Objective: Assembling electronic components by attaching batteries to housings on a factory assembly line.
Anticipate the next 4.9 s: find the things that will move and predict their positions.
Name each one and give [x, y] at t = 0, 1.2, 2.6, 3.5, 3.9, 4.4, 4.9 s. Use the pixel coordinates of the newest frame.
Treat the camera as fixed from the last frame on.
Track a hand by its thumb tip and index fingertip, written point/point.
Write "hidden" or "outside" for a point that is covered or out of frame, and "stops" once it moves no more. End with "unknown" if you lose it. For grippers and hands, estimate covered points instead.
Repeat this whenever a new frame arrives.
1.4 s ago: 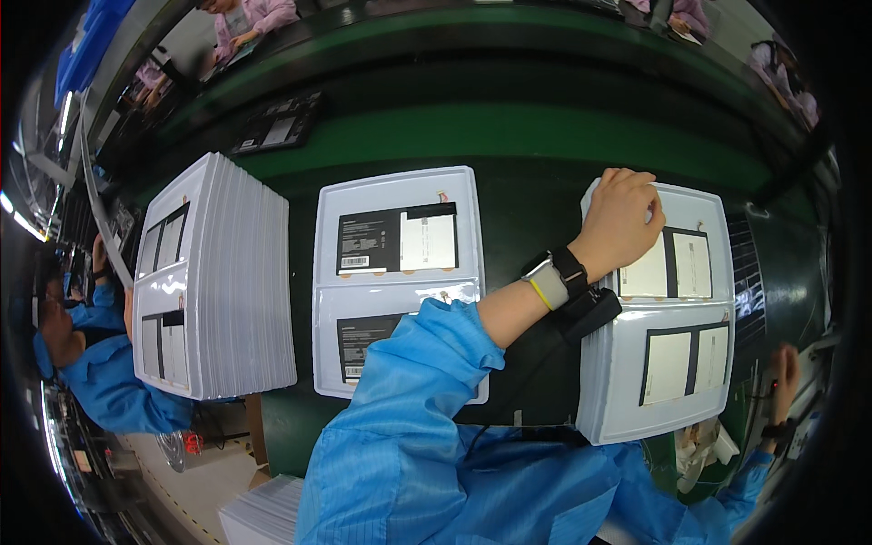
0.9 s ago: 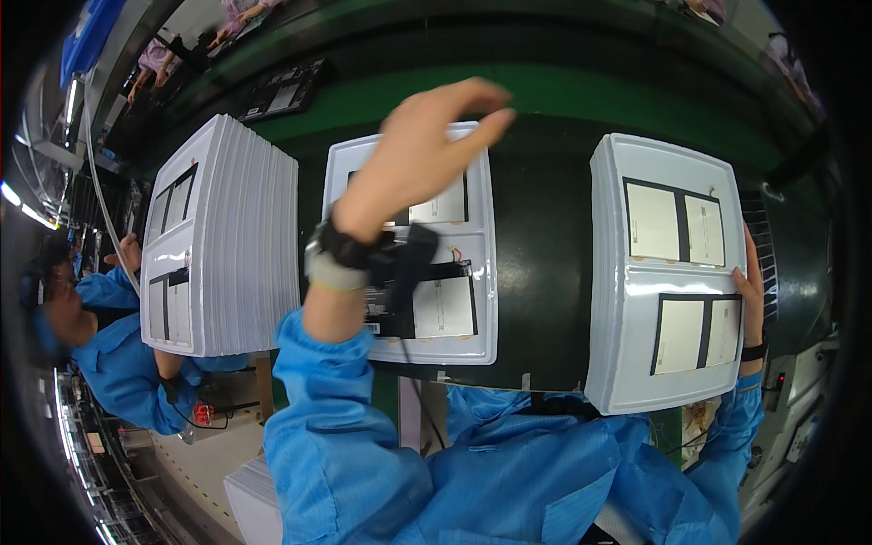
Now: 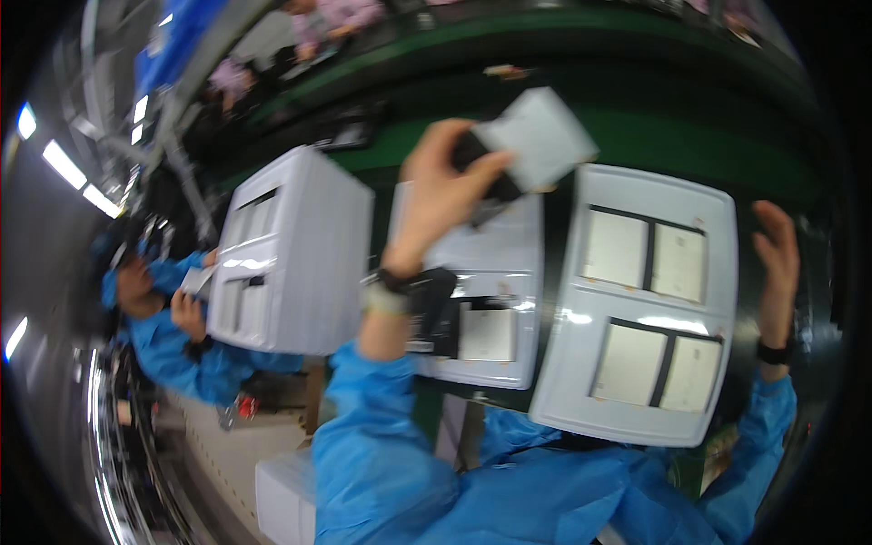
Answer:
black and silver flat battery: [520, 147] [689, 119] [618, 166] [664, 125] [654, 114] [639, 118] [642, 119]
tan adhesive backing strips: hidden hidden hidden hidden hidden [675, 138] [671, 159]
left hand: [505, 162]/[475, 138] [684, 121]/[652, 100] [609, 148]/[590, 154] [646, 110]/[635, 111] [674, 124]/[628, 94] [663, 118]/[629, 100] [662, 119]/[624, 98]
right hand: [760, 241]/[755, 208] [739, 124]/[727, 109] [656, 170]/[648, 158] [692, 145]/[686, 144] [685, 141]/[682, 139] [684, 143]/[681, 141] [672, 160]/[672, 153]

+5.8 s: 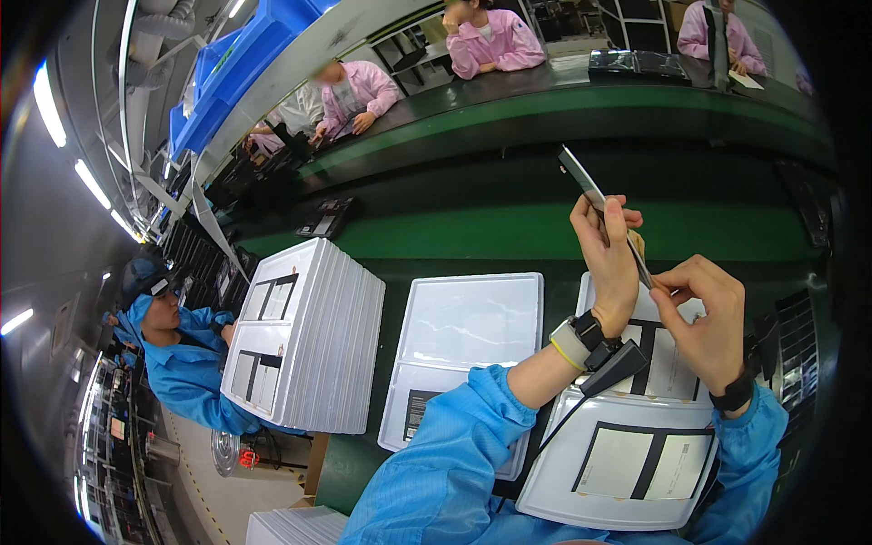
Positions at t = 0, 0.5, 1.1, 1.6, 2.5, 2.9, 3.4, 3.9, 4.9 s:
black and silver flat battery: [608, 218] [611, 225] [641, 237] [646, 243] [649, 244] [661, 246] [653, 246] [661, 194] [684, 193]
black plastic device housing: hidden hidden [818, 217] [818, 217] [785, 194] [789, 190] [661, 201] [702, 217] [627, 209]
tan adhesive backing strips: [640, 249] [693, 252] hidden hidden hidden hidden hidden hidden hidden
left hand: [604, 199]/[600, 190] [582, 201]/[632, 193] [613, 192]/[682, 203] [622, 199]/[681, 206] [618, 201]/[679, 214] [627, 201]/[688, 229] [630, 201]/[690, 231] [662, 225]/[648, 170] [616, 227]/[613, 207]
right hand: [664, 295]/[665, 281] [726, 253]/[725, 248] unknown

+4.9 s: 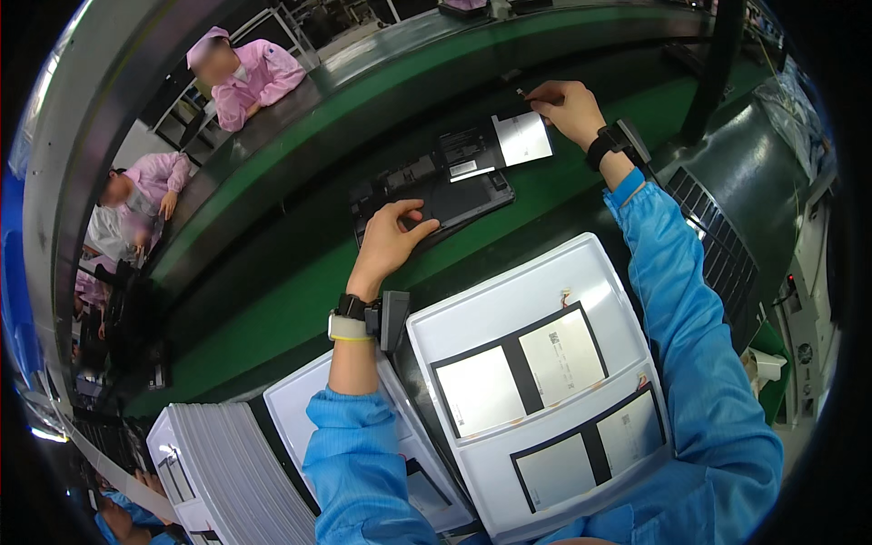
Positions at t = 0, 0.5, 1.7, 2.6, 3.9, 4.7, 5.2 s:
black and silver flat battery: [493, 146] [472, 159] [446, 196] [437, 207] [418, 209] [419, 255] [419, 255]
black and silver flat battery: [420, 490] [420, 490] [420, 490] [420, 490] [420, 490] [420, 490] [396, 491]
black plastic device housing: [433, 199] [426, 209] [447, 196] [432, 202] [414, 201] [408, 234] [408, 234]
left hand: [430, 225]/[418, 204] [431, 221]/[424, 213] [406, 256]/[361, 213] [409, 252]/[389, 191] [410, 242]/[374, 202] [330, 276]/[318, 263] [390, 503]/[350, 480]
right hand: [534, 105]/[530, 98] [519, 122]/[515, 114] [474, 152]/[472, 144] [472, 218]/[463, 163] [459, 227]/[436, 185] [648, 316]/[621, 292] [635, 343]/[621, 297]

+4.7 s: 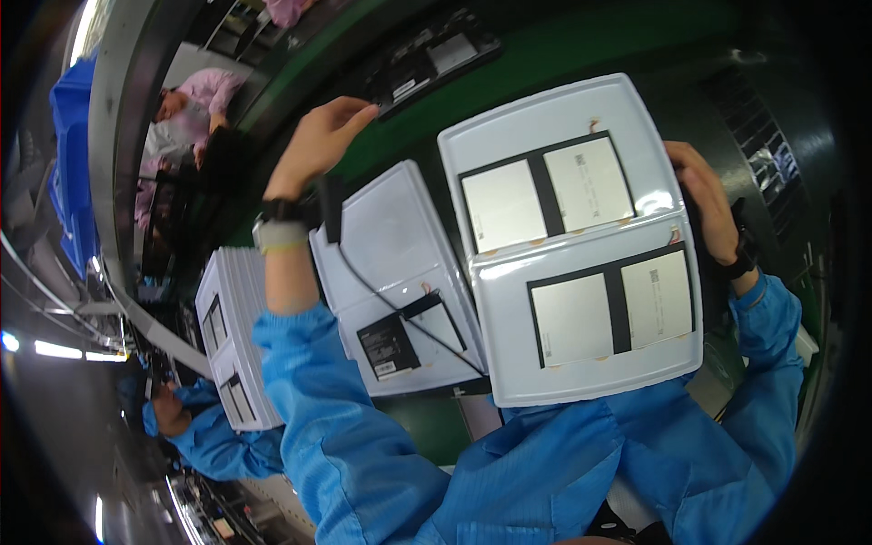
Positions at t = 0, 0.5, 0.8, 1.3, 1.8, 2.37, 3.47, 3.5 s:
black and silver flat battery: [410, 337] [408, 328] [335, 246] [524, 61] [519, 39] [502, 28] [431, 51] [428, 51]
left hand: [375, 113]/[366, 106] [410, 350]/[375, 318] [346, 249]/[312, 207] [503, 34]/[497, 33] [478, 20]/[478, 20] [489, 19]/[465, 17] [384, 32]/[429, 18] [382, 33]/[427, 20]
right hand: [685, 178]/[660, 153] [671, 204]/[660, 157] [658, 204]/[650, 158] [594, 27]/[587, 10] outside [535, 20]/[527, 11] [557, 29]/[553, 20] [552, 37]/[547, 28]

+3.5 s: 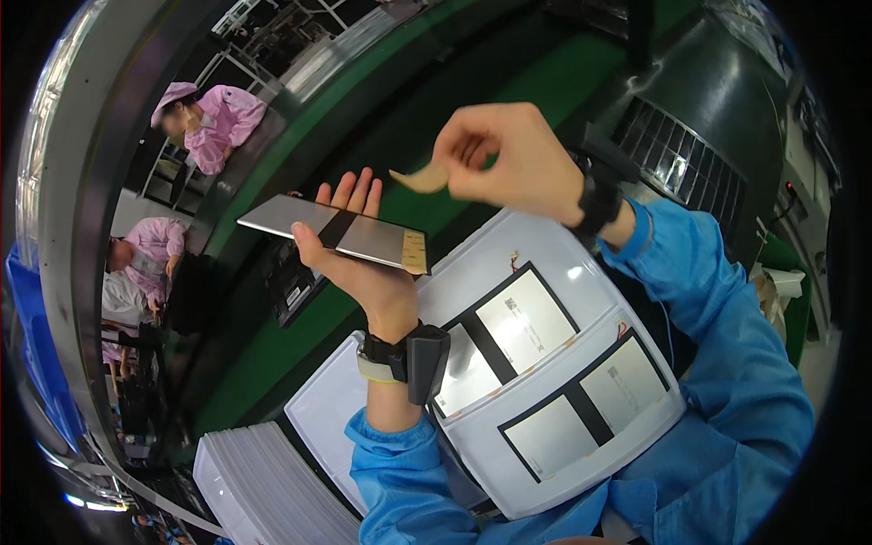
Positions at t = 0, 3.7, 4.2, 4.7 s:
left hand: [290, 225]/[331, 182] [304, 210]/[348, 171] stops

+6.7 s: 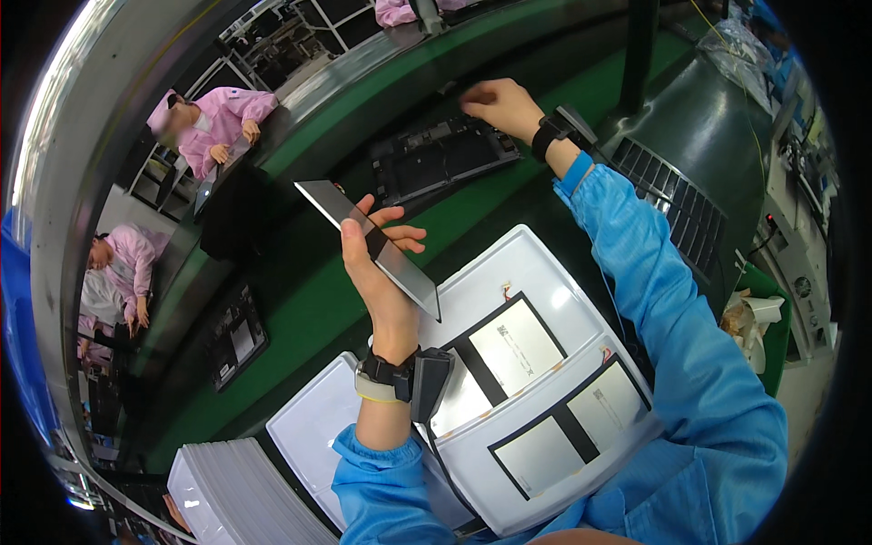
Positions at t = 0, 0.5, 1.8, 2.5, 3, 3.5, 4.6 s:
black and silver flat battery: [373, 245] [450, 180] [412, 182] [411, 192] [404, 192] [402, 208] [386, 217]
black plastic device housing: [444, 157] [444, 157] [421, 182] [419, 191] [409, 193] [406, 204] [384, 213]
left hand: [343, 216]/[380, 198] [465, 211]/[407, 137] [384, 217]/[368, 174] [385, 256]/[347, 187] [382, 261]/[337, 191] [381, 260]/[357, 199] [382, 261]/[350, 208]
right hand: [468, 105]/[469, 99] [437, 118]/[429, 111] [442, 138]/[440, 136] [441, 146]/[439, 140] [436, 143]/[429, 137] [427, 162]/[421, 154] [426, 229]/[398, 170]

